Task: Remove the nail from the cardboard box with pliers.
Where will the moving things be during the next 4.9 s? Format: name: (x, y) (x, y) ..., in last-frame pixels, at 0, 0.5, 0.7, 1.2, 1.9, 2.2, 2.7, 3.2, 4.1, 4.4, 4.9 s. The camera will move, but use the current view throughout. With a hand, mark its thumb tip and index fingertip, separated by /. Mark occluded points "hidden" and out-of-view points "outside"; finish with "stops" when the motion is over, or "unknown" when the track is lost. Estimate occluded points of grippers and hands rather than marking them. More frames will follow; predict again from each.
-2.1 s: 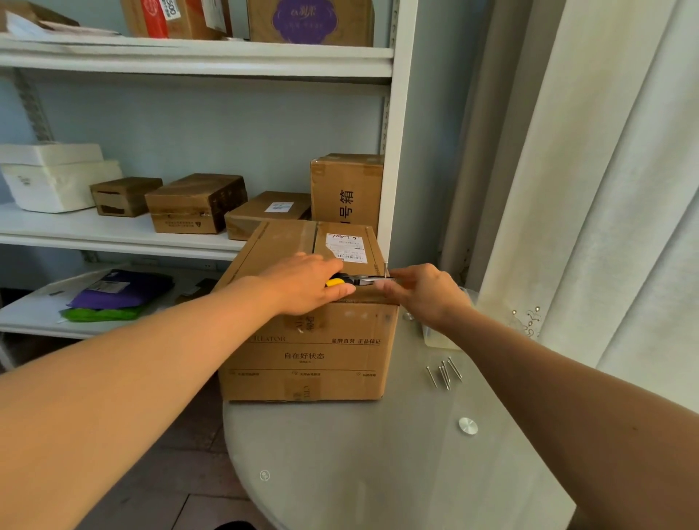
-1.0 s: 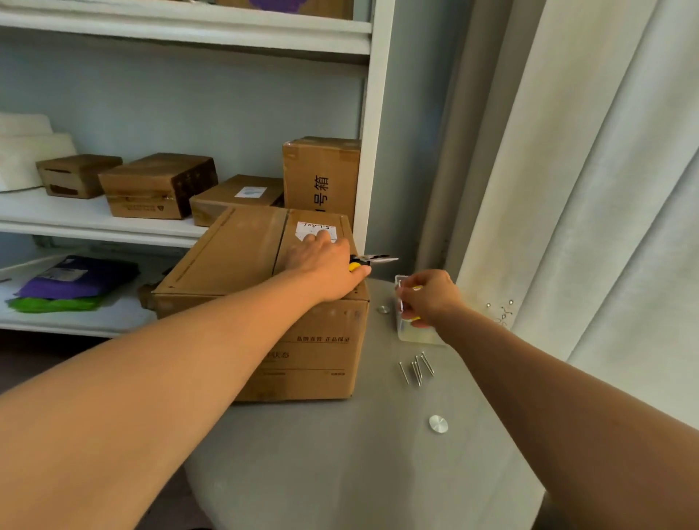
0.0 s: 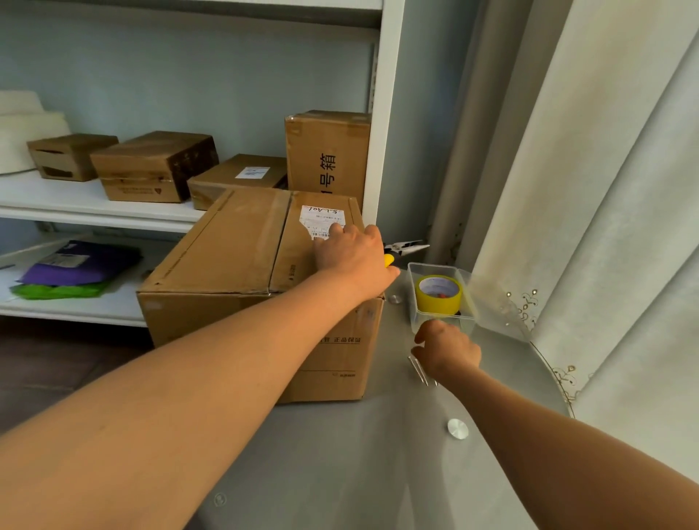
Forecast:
large CREATOR cardboard box: (271, 299) (248, 297) (244, 311) (241, 319) (268, 303) (265, 301) (255, 311) (249, 313) stops
yellow and black pliers: (390, 252) (340, 260) (315, 243) (310, 246) (303, 257) (303, 264) (319, 277) (316, 279) (321, 270) (324, 267) (325, 279)
left hand: (399, 265)/(369, 235) (330, 297)/(326, 261) (324, 278)/(307, 263) (333, 280)/(301, 252) (309, 292)/(295, 246) (296, 295)/(296, 244) (326, 312)/(319, 259) (319, 307)/(323, 269) (330, 295)/(340, 255) (334, 289)/(349, 251) (338, 285)/(344, 263)
right hand: (418, 343)/(421, 334) (367, 283)/(375, 247) (333, 283)/(327, 239) (360, 279)/(337, 246) (375, 263)/(378, 247) (378, 270)/(383, 235) (371, 304)/(390, 268) (367, 313)/(376, 256) stops

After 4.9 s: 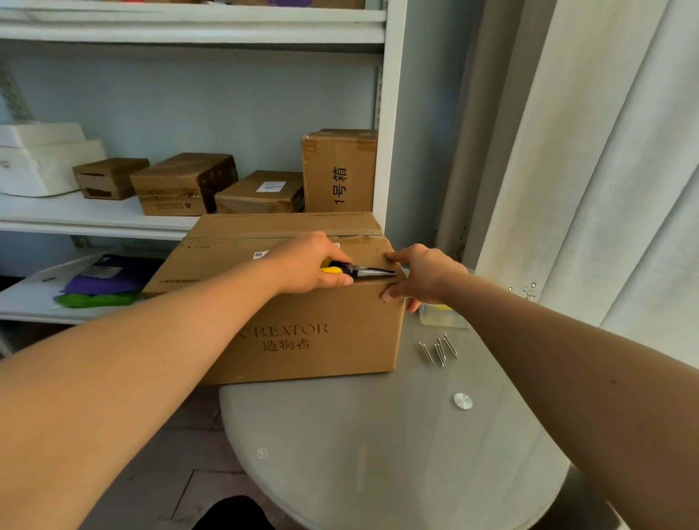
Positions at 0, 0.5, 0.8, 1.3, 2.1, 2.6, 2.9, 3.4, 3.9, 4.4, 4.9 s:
left hand: (355, 274)/(359, 257) (348, 275)/(363, 246) (349, 278)/(363, 247) (353, 271)/(356, 253) (355, 264)/(370, 236) (351, 267)/(362, 245) (353, 263)/(372, 231) (355, 260)/(369, 236) (357, 268)/(348, 258) (352, 272)/(363, 240) (365, 276)/(354, 266)

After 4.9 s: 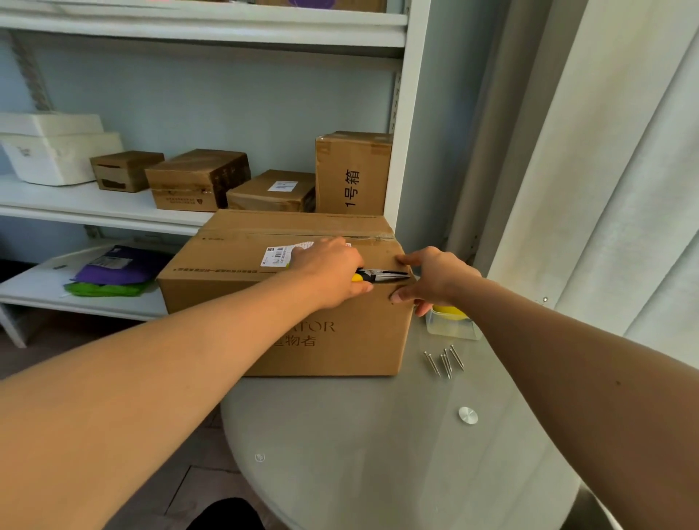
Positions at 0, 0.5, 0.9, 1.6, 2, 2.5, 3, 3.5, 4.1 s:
left hand: (374, 282)/(363, 270) (364, 283)/(369, 250) (365, 276)/(372, 254) (370, 278)/(376, 254) (367, 282)/(359, 261) stops

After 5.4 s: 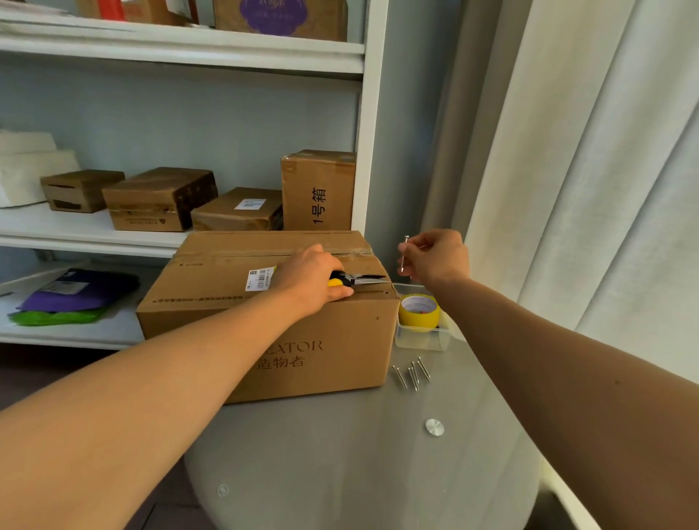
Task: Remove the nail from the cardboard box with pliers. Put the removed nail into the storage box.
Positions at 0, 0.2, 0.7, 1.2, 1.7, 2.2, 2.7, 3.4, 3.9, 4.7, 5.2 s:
yellow and black pliers: (343, 280) (353, 271) (364, 276) (363, 277) (373, 281) (407, 352) (373, 423) (371, 430) stops
silver nail: (404, 255) (417, 280) (394, 366) (397, 381) (392, 387) hidden hidden hidden hidden hidden hidden
left hand: (354, 286)/(345, 267) (365, 278)/(350, 261) (377, 279)/(357, 264) (375, 281)/(355, 266) (386, 284)/(365, 271) (327, 305)/(341, 274) (345, 303)/(361, 286) (391, 362)/(389, 358) (401, 363)/(399, 361) stops
right hand: (403, 240)/(404, 246) (415, 268)/(416, 268) (398, 367)/(403, 362) (394, 364)/(407, 363) (387, 265)/(377, 284) (419, 321)/(408, 337) (374, 395)/(381, 401) (429, 357)/(431, 358) (406, 372)/(421, 368) (402, 400)/(419, 370) (406, 385)/(418, 365)

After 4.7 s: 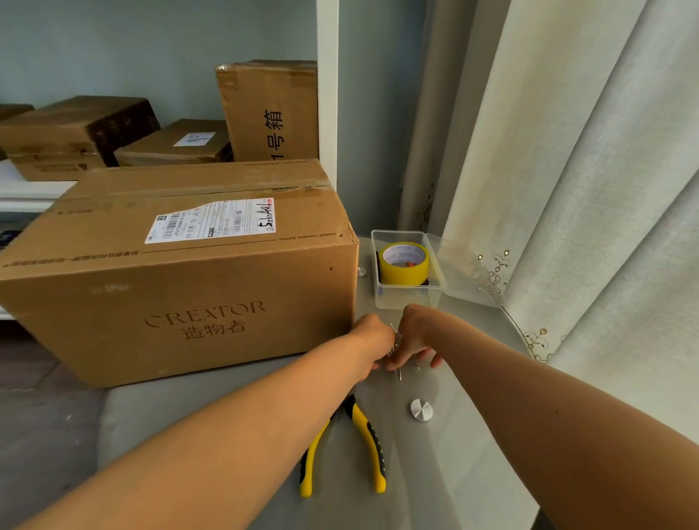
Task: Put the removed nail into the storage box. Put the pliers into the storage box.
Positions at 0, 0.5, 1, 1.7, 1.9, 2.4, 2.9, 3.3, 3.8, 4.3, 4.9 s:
yellow and black pliers: (345, 419) (345, 419) (345, 419) (345, 419) (345, 419) (345, 419) (345, 419) (345, 419) (351, 420) (448, 279) (443, 274)
bunch of silver nails: (396, 350) (398, 341) (406, 356) (407, 356) (410, 352) (419, 259) (419, 314) (411, 316) stops
yellow tape roll: (404, 264) (404, 264) (404, 264) (404, 264) (404, 264) (404, 264) (404, 264) (404, 264) (404, 264) (418, 269) (416, 265)
left hand: (383, 334)/(383, 325) (379, 330)/(382, 323) (383, 337)/(384, 323) (381, 326)/(380, 326) (382, 327)/(386, 320) (391, 292)/(391, 285) (387, 291)/(376, 269) (385, 301)/(386, 285) (357, 379)/(359, 380) (401, 272)/(409, 266) (406, 268)/(406, 265)
right hand: (382, 376)/(404, 335) (387, 356)/(402, 330) (387, 355)/(399, 323) (392, 339)/(397, 318) (392, 334)/(399, 316) (416, 262)/(425, 247) (408, 307)/(418, 312) (406, 264)/(421, 263) (363, 424)/(372, 420) (467, 284)/(475, 273) (461, 275)/(467, 269)

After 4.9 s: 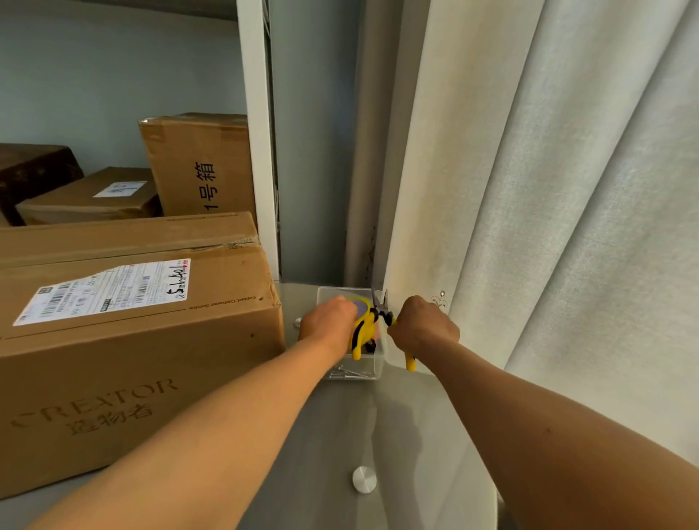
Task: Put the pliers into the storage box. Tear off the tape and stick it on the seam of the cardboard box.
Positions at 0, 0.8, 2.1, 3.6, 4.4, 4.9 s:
large CREATOR cardboard box: (93, 348) (93, 348) (93, 348) (93, 348) (85, 364) (92, 374)
yellow and black pliers: (381, 322) (369, 319) (340, 323) (345, 344) stops
yellow tape roll: (356, 315) (314, 438) (301, 448) (301, 448) (303, 471) (312, 499)
orange and black utility knife: hidden (366, 338) (355, 328) (362, 404) hidden hidden
left hand: (345, 319)/(346, 315) (352, 425)/(326, 431) (364, 340)/(359, 329) (276, 328)/(319, 278) (216, 336)/(242, 268) (284, 432)/(325, 386)
right hand: (398, 324)/(404, 316) (387, 323)/(393, 306) (364, 332)/(367, 311) (367, 410)/(382, 389) (327, 425)/(318, 404) (331, 432)/(320, 416)

